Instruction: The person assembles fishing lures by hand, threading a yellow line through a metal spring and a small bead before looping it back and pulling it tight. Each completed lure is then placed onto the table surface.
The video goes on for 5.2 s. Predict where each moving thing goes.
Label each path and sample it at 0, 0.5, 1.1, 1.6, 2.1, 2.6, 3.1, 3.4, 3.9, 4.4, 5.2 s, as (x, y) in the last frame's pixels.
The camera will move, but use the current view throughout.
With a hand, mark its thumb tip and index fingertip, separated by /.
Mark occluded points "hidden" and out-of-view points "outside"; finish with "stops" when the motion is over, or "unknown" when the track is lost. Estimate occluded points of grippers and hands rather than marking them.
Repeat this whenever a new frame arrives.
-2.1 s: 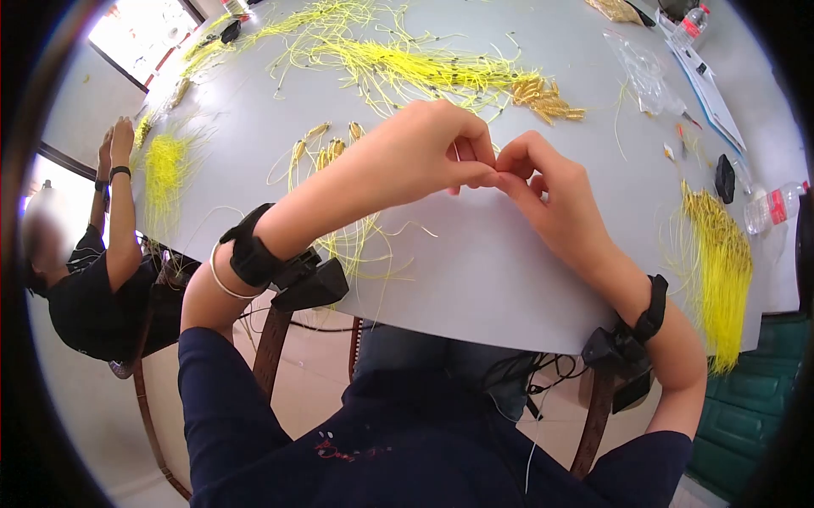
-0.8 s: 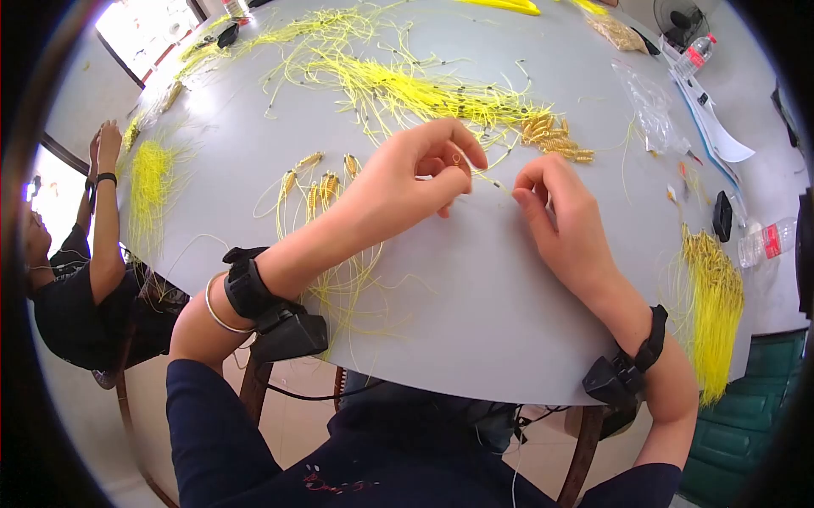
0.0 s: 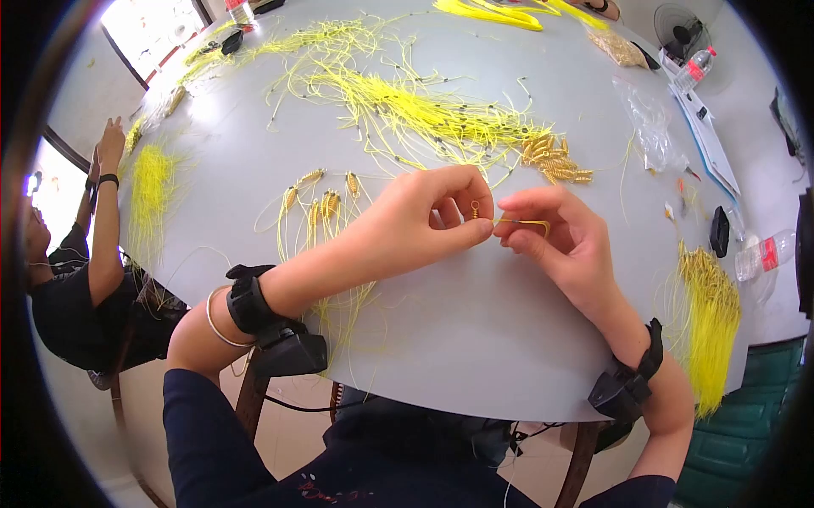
yellow line with small dark beads: (511, 221) (523, 204) (514, 214) (510, 219) (509, 224) (507, 225) (507, 224) (500, 220) (507, 232) (502, 227) (515, 232)
gold metal spring: (476, 212) (468, 189) (487, 206) (493, 221) (498, 216) (500, 219) (493, 242) (506, 251) (507, 258) (511, 253) (512, 249)
left hand: (481, 229)/(475, 220) (483, 204)/(483, 192) (495, 216)/(493, 195) (497, 240)/(498, 205) (499, 239)/(495, 207) (498, 236)/(496, 206) (499, 245)/(502, 214) (496, 220)/(496, 200) (499, 233)/(503, 201) (499, 242)/(495, 227) (500, 223)/(504, 225)
right hand: (512, 238)/(505, 207) (570, 194)/(559, 183) (527, 214)/(531, 216) (513, 227)/(521, 231) (515, 235)/(525, 236) (512, 237)/(522, 236) (512, 235)/(511, 232) (513, 233)/(510, 239) (516, 237)/(517, 246) (521, 231)/(525, 240) (526, 230)/(527, 240)

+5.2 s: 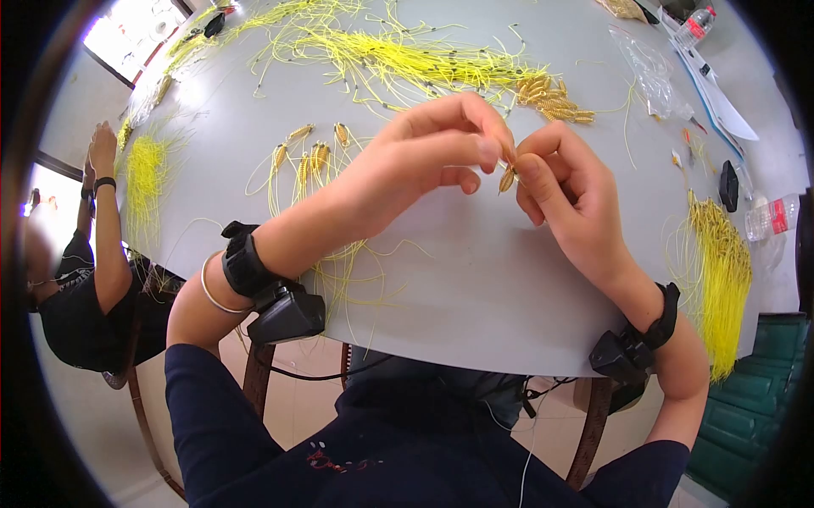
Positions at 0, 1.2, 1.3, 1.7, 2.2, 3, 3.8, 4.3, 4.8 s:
yellow line with small dark beads: (509, 161) (489, 149) (489, 148) (487, 193) (521, 158) (529, 154) (529, 161) (524, 168) (531, 184)
gold metal spring: (507, 179) (449, 136) (456, 125) (475, 161) (481, 201) (482, 199) (510, 182) (484, 186) (456, 191)
left hand: (491, 149)/(496, 152) (426, 67)/(443, 81) (420, 61)/(442, 71) (468, 113)/(473, 102) (501, 157)/(501, 133) (511, 168)/(511, 146) (517, 198)/(517, 162) (507, 184)/(507, 146) (504, 165)/(495, 127)
right hand: (522, 160)/(524, 172) (523, 168)/(521, 183) (518, 178)/(518, 190) (505, 217)/(504, 218) (544, 150)/(543, 161) (556, 139)/(552, 157) (555, 142)/(554, 156) (546, 134)/(511, 158) (519, 173)/(510, 171)

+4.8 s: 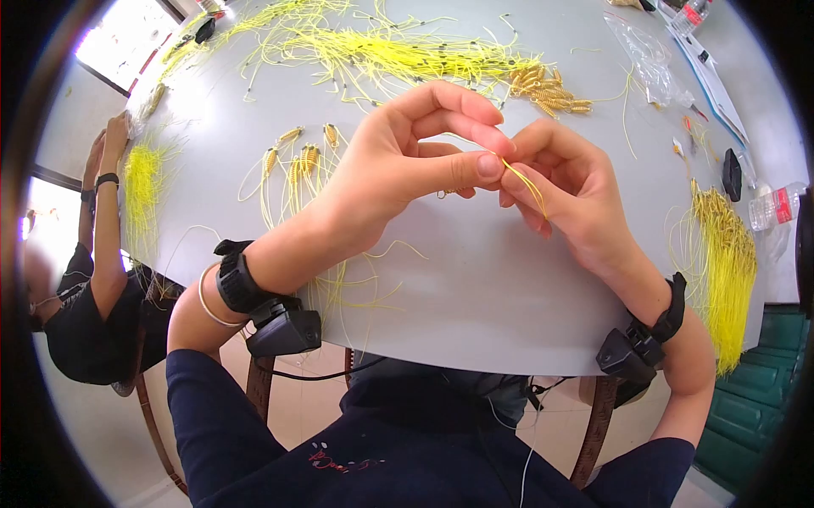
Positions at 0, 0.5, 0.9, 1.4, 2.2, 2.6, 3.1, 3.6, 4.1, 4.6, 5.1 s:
yellow line with small dark beads: (524, 182) (498, 174) (513, 145) (528, 140) (510, 179) (486, 164) (507, 159) (506, 161) (513, 163) (498, 169) (493, 175)
gold metal spring: (445, 192) (440, 186) (441, 176) hidden hidden hidden (496, 175) (500, 166) (504, 167) (489, 164) (496, 176)
left hand: (495, 163)/(485, 123) (486, 154)/(477, 120) (484, 140)/(476, 115) (466, 118)/(458, 100) (499, 160)/(495, 147) (483, 137)/(479, 137) (501, 162)/(494, 162) (501, 164)/(497, 169) (505, 178)/(499, 171) (488, 158)/(480, 145) (494, 173)/(490, 158)
right hand: (511, 170)/(502, 168) (503, 175)/(502, 161) (537, 142)/(519, 157) (633, 107)/(622, 154) (522, 143)/(509, 152) (490, 189)/(502, 184) (520, 162)/(527, 161) (516, 159)/(522, 160) (522, 158)/(527, 164) (554, 149)/(547, 136) (506, 172)/(512, 163)

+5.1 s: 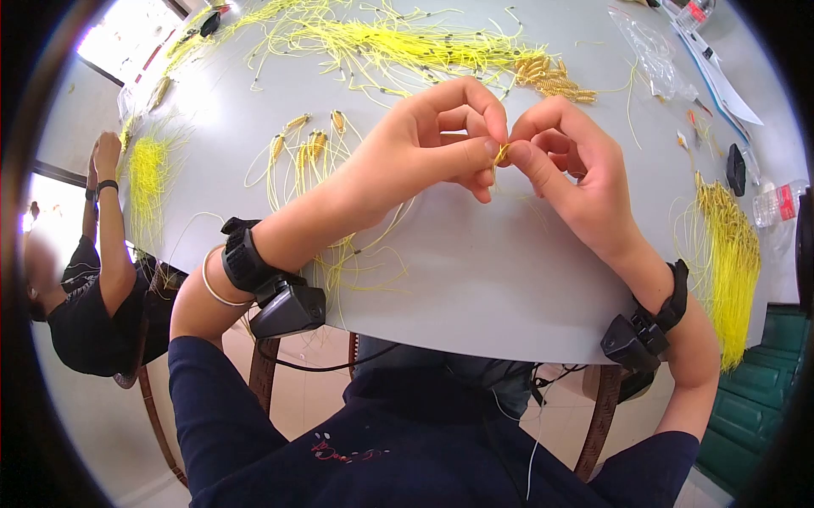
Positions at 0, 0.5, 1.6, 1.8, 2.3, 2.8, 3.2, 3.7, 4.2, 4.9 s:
yellow line with small dark beads: (500, 156) (513, 141) (548, 212) (536, 204) (549, 155) (505, 148) (509, 154) (509, 159) (508, 168) (495, 260)
gold metal spring: (502, 157) (508, 153) (497, 214) (493, 191) (483, 144) (469, 124) (480, 132) (496, 164) (494, 180) (460, 381)
left hand: (501, 153)/(496, 139) (504, 146)/(499, 135) (522, 269)/(526, 253) (520, 217)/(469, 230) (489, 150)/(504, 158) (485, 136)/(485, 135) (496, 149)/(493, 141) (489, 181)/(485, 163) (480, 193)/(448, 183) (449, 383)/(467, 379)
right hand: (512, 153)/(518, 146) (528, 144)/(526, 145) (616, 112)/(597, 113) (607, 121)/(589, 126) (589, 92)/(574, 96) (515, 163)/(521, 146) (522, 167)/(530, 156) (521, 156)/(529, 148) (520, 163)/(526, 157) (534, 128)/(520, 106)

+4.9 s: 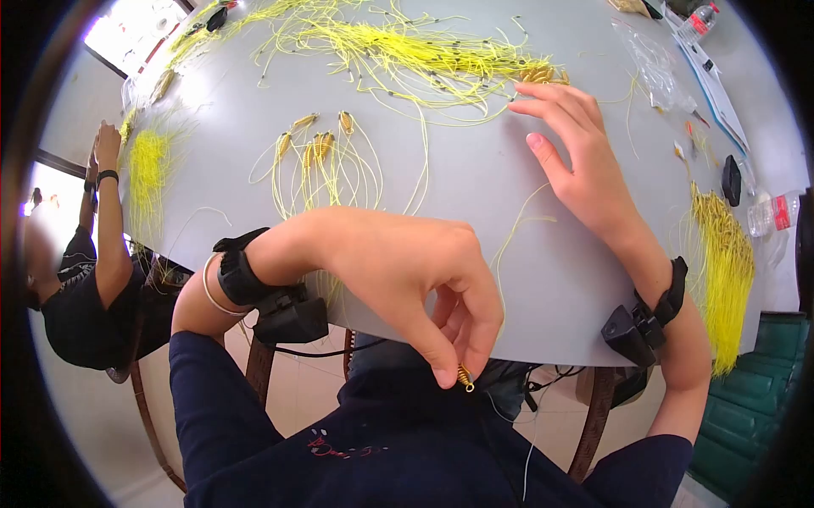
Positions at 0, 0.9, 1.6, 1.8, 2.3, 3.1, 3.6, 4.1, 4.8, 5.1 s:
yellow line with small dark beads: (500, 260) (512, 144) (516, 145) (513, 145) (515, 159) (489, 197) (508, 153) (508, 157) (507, 145) (509, 145)
gold metal spring: hidden hidden (521, 147) (519, 149) (517, 160) hidden hidden (515, 164) (509, 182) (505, 181)
left hand: (453, 378)/(470, 375) (494, 133)/(489, 111) (502, 157)/(503, 140) (501, 152)/(501, 140) (507, 170)/(506, 154) (488, 209)/(502, 192) (496, 151)/(497, 144) (500, 168)/(500, 163) (496, 134)/(487, 127) (502, 154)/(492, 151)
right hand: (537, 136)/(525, 114) (545, 142)/(545, 91) (532, 158)/(534, 106) (532, 160)/(531, 111) (527, 163)/(521, 113) (541, 142)/(539, 92) (524, 175)/(518, 113) (525, 169)/(517, 109) (514, 161)/(518, 168) (516, 160)/(525, 172)

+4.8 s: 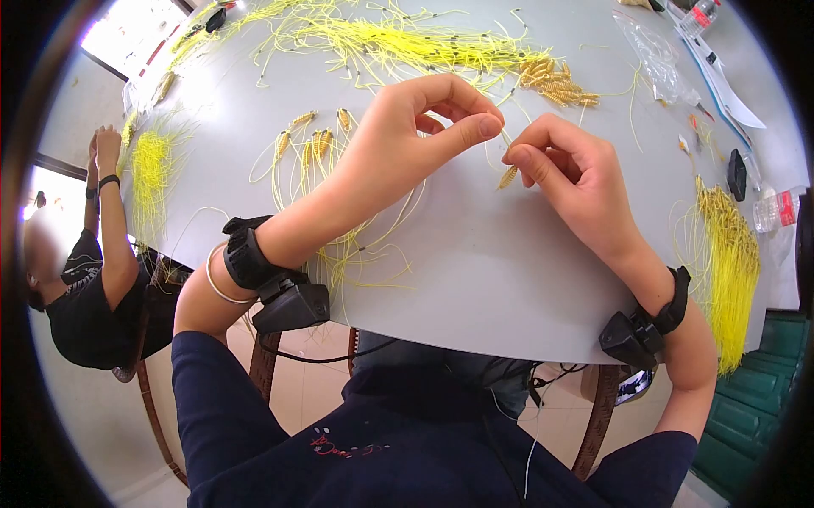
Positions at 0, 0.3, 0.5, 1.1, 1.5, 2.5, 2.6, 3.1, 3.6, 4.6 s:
yellow line with small dark beads: (505, 138) (507, 139) (508, 142) (504, 127) (508, 170) (539, 143) (539, 152) (540, 155) (521, 211) (499, 192)
gold metal spring: (507, 177) (503, 175) (503, 176) (460, 94) (492, 161) (472, 187) (471, 196) (483, 209) (473, 200) (477, 188)
left hand: (493, 127)/(484, 121) (499, 149)/(490, 145) (501, 154)/(492, 150) (434, 60)/(476, 45) (502, 141)/(518, 88) (508, 164)/(511, 151) (512, 178)/(515, 164) (521, 189)/(527, 172) (505, 177)/(502, 179) (503, 164)/(500, 152)
right hand: (512, 155)/(517, 162) (514, 154)/(524, 166) (519, 152)/(527, 166) (519, 162)/(525, 166) (509, 199)/(518, 201) (574, 132)/(570, 132) (573, 140)/(569, 137) (575, 128)/(576, 127) (592, 133)/(550, 136) (521, 173)/(521, 163)

